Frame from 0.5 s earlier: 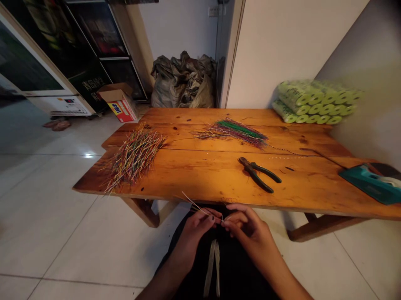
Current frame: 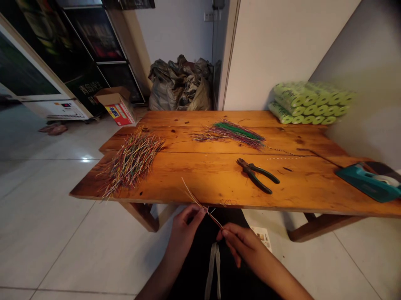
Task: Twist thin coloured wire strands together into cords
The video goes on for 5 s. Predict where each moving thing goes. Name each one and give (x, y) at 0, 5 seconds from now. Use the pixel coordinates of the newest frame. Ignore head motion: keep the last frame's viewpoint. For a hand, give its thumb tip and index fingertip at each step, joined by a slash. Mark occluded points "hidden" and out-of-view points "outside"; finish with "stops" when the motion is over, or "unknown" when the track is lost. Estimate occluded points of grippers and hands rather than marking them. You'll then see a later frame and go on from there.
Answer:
right hand: (222, 227)/(218, 239) (264, 141)/(265, 137)

